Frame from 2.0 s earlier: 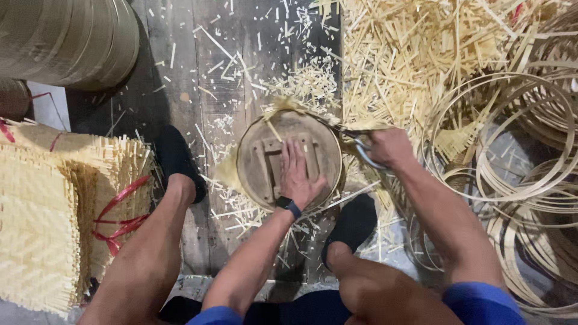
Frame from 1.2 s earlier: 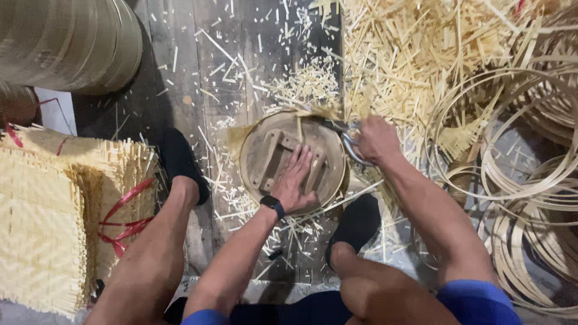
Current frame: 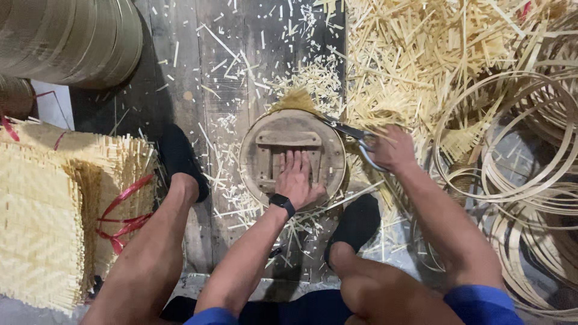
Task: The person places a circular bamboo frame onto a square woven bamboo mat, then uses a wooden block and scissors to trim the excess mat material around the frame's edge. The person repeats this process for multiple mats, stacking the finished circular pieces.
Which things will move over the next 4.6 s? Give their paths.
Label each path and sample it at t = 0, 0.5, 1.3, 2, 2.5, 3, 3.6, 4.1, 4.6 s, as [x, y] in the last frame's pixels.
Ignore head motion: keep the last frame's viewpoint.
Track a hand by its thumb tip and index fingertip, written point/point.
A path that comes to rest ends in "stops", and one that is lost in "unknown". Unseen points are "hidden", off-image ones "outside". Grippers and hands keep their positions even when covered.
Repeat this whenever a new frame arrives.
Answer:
scissors: [358, 137] [351, 133] [361, 139] [345, 134] [405, 158] [440, 65] [386, 134] stops
left hand: [322, 187]/[302, 150] [312, 199]/[308, 158] [302, 193]/[306, 162] [321, 179]/[301, 140] [323, 189]/[309, 146] [320, 188]/[307, 148] [314, 121]/[312, 117] [315, 122]/[311, 118] [272, 128]/[263, 129]
right hand: [361, 142]/[372, 133] [358, 138]/[373, 128] [365, 149]/[380, 140] [349, 142]/[366, 129] [390, 161]/[404, 169] [421, 76]/[432, 95] [354, 161]/[359, 158] [343, 163]/[345, 160] [342, 175]/[346, 177]

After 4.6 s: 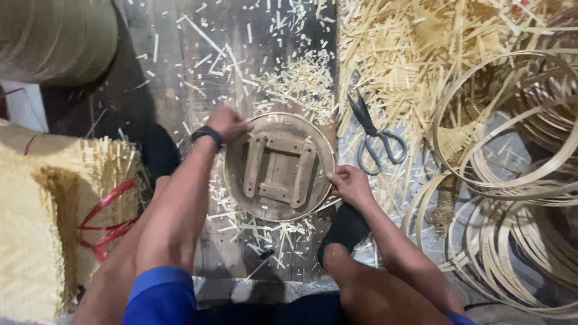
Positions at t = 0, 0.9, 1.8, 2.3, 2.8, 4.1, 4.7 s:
round wooden block: [279, 168] [277, 160] [276, 162] [297, 181] [332, 207] [265, 143] [253, 138]
round woven bamboo tray: [279, 167] [280, 158] [279, 157] [296, 143] [248, 125] outside outside
square woven bamboo mat: [25, 248] [25, 248] [25, 248] [25, 248] [25, 248] [25, 248] outside
left hand: [257, 125]/[247, 127] [237, 174]/[239, 182] [254, 184]/[252, 190] [267, 189]/[251, 161] [211, 161]/[221, 157] [58, 244]/[21, 246] [30, 253]/[19, 256]
right hand: [328, 174]/[332, 175] [332, 168]/[336, 162] [318, 165]/[328, 151] [309, 153]/[305, 138] [368, 188]/[350, 177] [321, 160]/[312, 153] [317, 175]/[309, 178]

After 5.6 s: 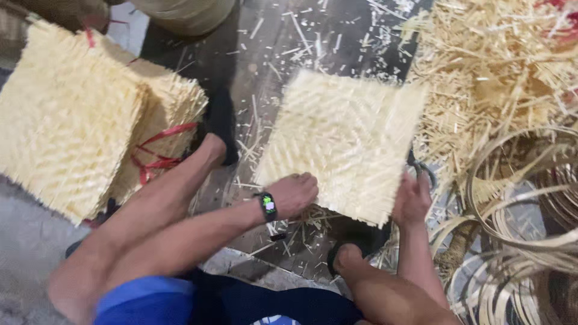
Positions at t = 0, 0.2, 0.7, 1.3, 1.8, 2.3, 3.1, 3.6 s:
square woven bamboo mat: [341, 144] [345, 146] [346, 138] [373, 153] [345, 136] [348, 142] stops
bamboo hoop: [533, 188] [533, 188] [533, 188] [533, 188] [533, 188] outside outside [381, 144]
left hand: [313, 193]/[311, 186] [305, 175]/[303, 166] [288, 133]/[281, 134] [342, 191]/[344, 186] [294, 137]/[284, 128] [298, 143]/[285, 135] [334, 127]/[313, 98] [301, 100]/[312, 119]
right hand: [411, 175]/[388, 170] [385, 171]/[389, 167] [370, 168]/[393, 153] [337, 178]/[345, 156] [338, 171]/[347, 146] [532, 262]/[546, 257] outside [497, 127]/[457, 132]

